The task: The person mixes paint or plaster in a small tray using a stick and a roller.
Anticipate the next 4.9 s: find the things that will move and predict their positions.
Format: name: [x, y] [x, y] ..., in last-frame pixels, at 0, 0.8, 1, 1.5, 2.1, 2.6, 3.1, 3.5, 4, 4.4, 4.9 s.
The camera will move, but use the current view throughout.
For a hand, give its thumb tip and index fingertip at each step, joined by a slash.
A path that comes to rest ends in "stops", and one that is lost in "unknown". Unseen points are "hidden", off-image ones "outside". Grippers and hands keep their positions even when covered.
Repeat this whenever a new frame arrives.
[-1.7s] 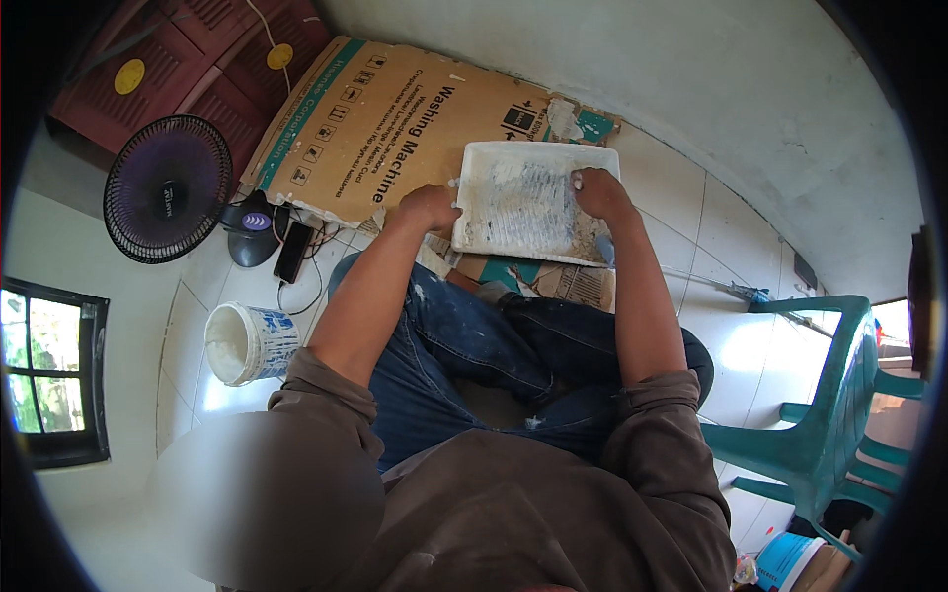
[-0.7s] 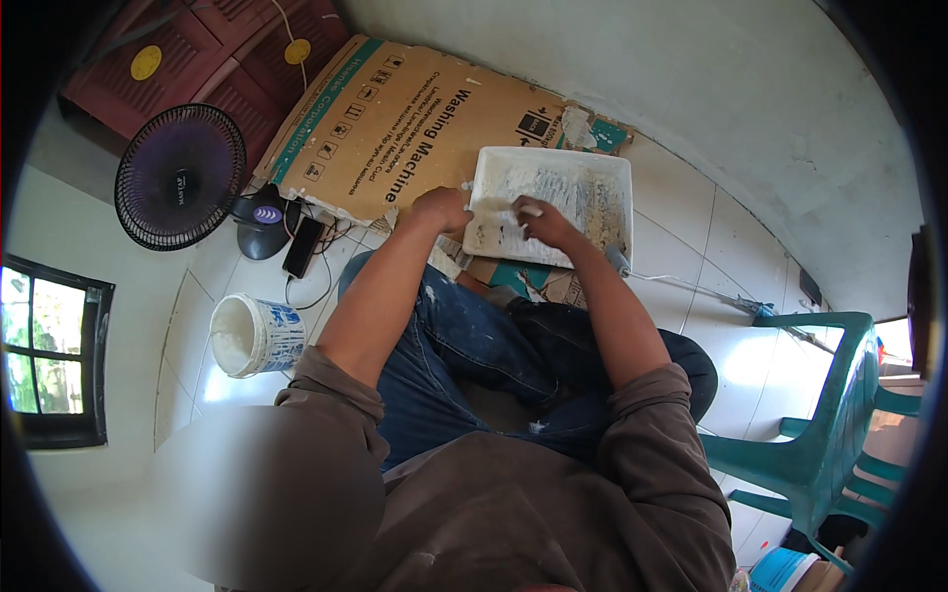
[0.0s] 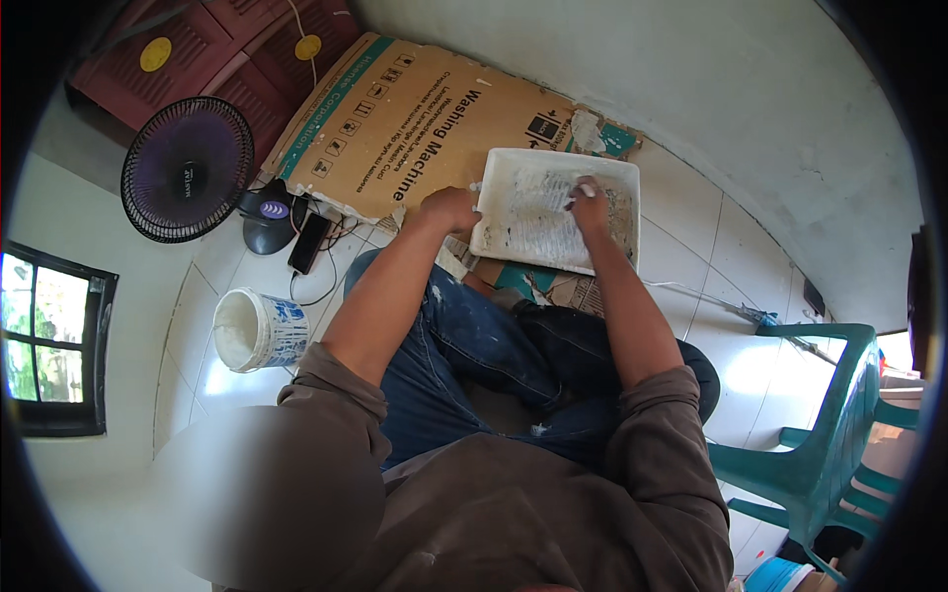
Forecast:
small wooden-handled paintbrush: [581, 191] [520, 189] [501, 208] [510, 202] [505, 194] [484, 208] [504, 197] [495, 206] [520, 182] [515, 188] [513, 193]
left hand: [476, 218]/[454, 214] [468, 227]/[454, 221] [459, 233]/[449, 223] [463, 238]/[452, 226] [460, 241]/[450, 225] [453, 236]/[450, 231] [453, 234]/[451, 233] [457, 232]/[451, 231] [461, 235]/[462, 231] [471, 249]/[472, 241] [474, 253]/[474, 244]
right hand: [562, 192]/[558, 184] [519, 202]/[505, 190] [509, 217]/[488, 208] [517, 211]/[497, 199] [516, 207]/[499, 201] [507, 219]/[492, 220] [518, 210]/[505, 204] [510, 215]/[497, 213] [520, 187]/[529, 187] [523, 187]/[527, 189] [521, 197]/[527, 197]

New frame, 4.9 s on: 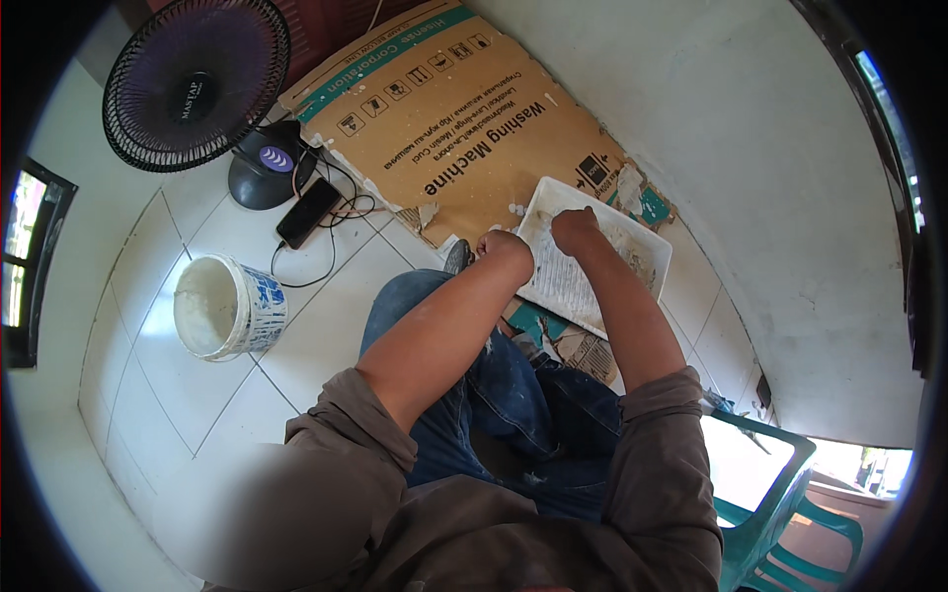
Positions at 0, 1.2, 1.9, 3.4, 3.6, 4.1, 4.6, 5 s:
white plastic paint tray: [591, 255] [586, 250] [584, 253] [585, 270] [584, 269] [587, 280] stops
small wooden-handled paintbrush: [551, 225] [531, 221] [538, 234] [518, 242] [553, 235] [530, 257] [526, 256] [544, 266]
left hand: [500, 279]/[499, 267] [493, 280]/[491, 264] [494, 273]/[496, 265] [505, 258]/[501, 255] [502, 266]/[494, 258] [509, 242]/[503, 249] [506, 259]/[507, 261] [513, 273]/[506, 265]
right hand: [559, 234]/[563, 234] [539, 238]/[545, 240] [538, 236]/[551, 245] [526, 257]/[529, 252] [547, 245]/[550, 242] [533, 260]/[536, 261] [528, 260]/[532, 266] [540, 263]/[548, 265]

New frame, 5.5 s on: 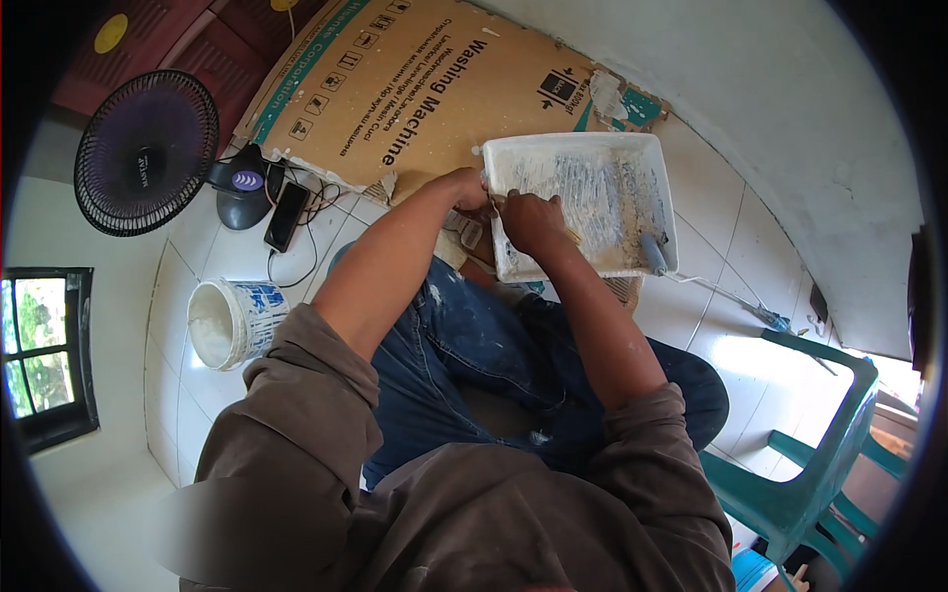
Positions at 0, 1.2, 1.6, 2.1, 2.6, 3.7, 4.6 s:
small wooden-handled paintbrush: [501, 203] [488, 207] [479, 201] [505, 219] [496, 221] [531, 203] [540, 201]
left hand: [489, 215]/[480, 209] [477, 216]/[475, 209] [471, 214]/[467, 204] [484, 218]/[484, 219] [476, 215]/[475, 220] [497, 191]/[485, 182] [533, 207]/[537, 191]
right hand: [508, 211]/[511, 208] [498, 217]/[500, 217] [496, 208]/[500, 210] [512, 226]/[521, 223] [503, 235]/[503, 234] [530, 206]/[549, 201] [536, 210]/[546, 196]

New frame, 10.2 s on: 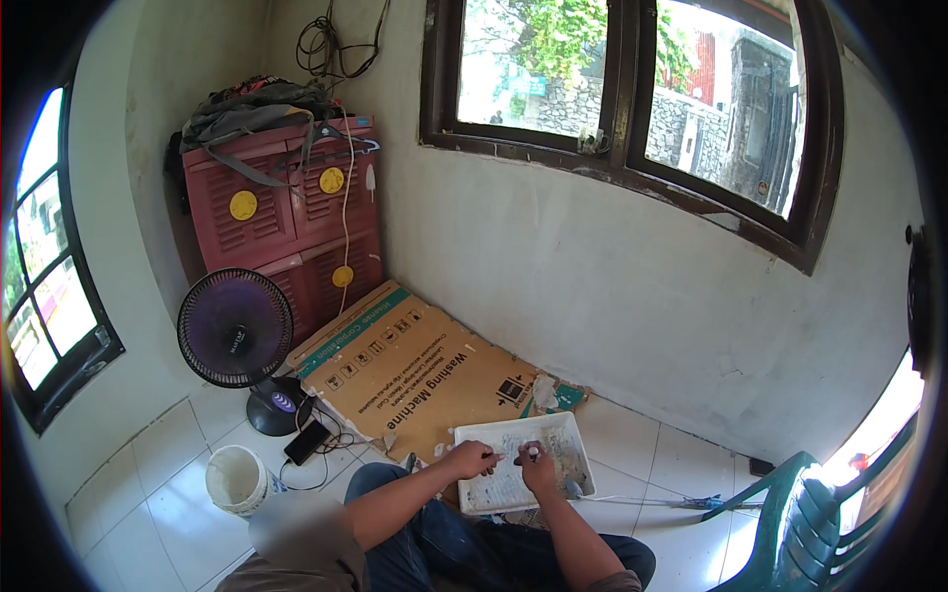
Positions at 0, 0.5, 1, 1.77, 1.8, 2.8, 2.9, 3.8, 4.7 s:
small wooden-handled paintbrush: [530, 451] [515, 448] [519, 454] [487, 465] [489, 468] [490, 465] [520, 457] [488, 461] [497, 469]
left hand: [503, 460]/[488, 465] [497, 453]/[528, 465] [511, 450]/[532, 466] [471, 405]/[471, 418] [472, 406]/[471, 419] [489, 429]/[480, 429] [492, 430]/[483, 430] [486, 439]/[476, 438] [494, 438]/[483, 439]
right hand: [514, 449]/[517, 450] [523, 442]/[520, 442] [537, 437]/[529, 440] [490, 459]/[486, 468] [495, 457]/[493, 465] [492, 462]/[490, 465] [514, 452]/[515, 453] [488, 459]/[486, 456] [502, 461]/[498, 463]

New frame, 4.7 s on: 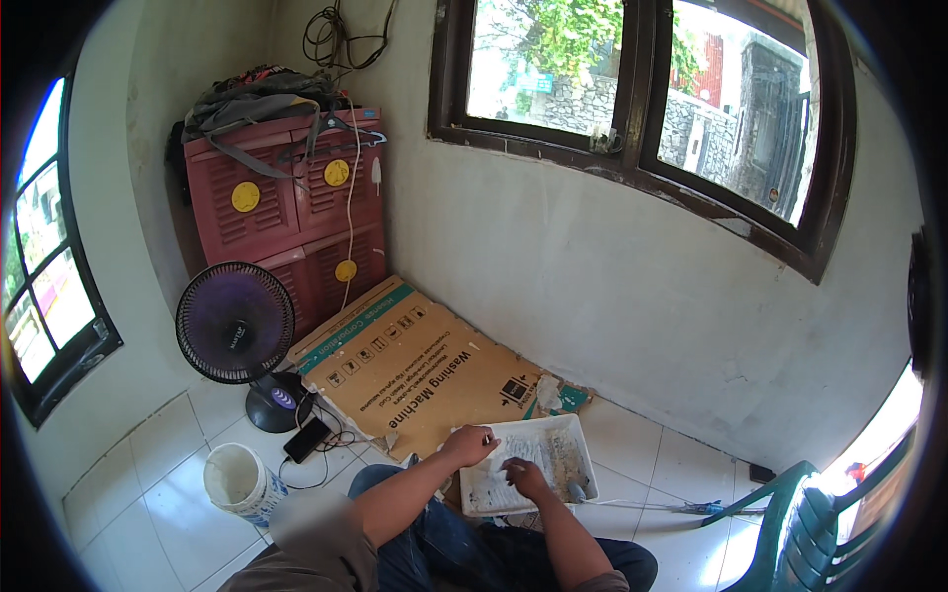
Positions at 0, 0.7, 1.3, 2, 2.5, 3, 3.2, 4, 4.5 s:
small wooden-handled paintbrush: [501, 474] [526, 463] [510, 475] [532, 472] [486, 472] [514, 451] [495, 474] [529, 453] [492, 465]
left hand: [499, 442]/[489, 443] [498, 444]/[487, 445] [498, 445]/[488, 445] [499, 446]/[489, 446] [501, 443]/[489, 445] [501, 436]/[488, 445] [497, 432]/[485, 444] [502, 433]/[485, 447] [488, 414]/[485, 427]
right hand: [506, 465]/[502, 468] [524, 455]/[533, 464] [510, 466]/[513, 471] [533, 460]/[535, 465] [496, 468]/[493, 471] [518, 452]/[514, 454] [505, 467]/[499, 470] [531, 455]/[526, 453] [506, 464]/[502, 462]

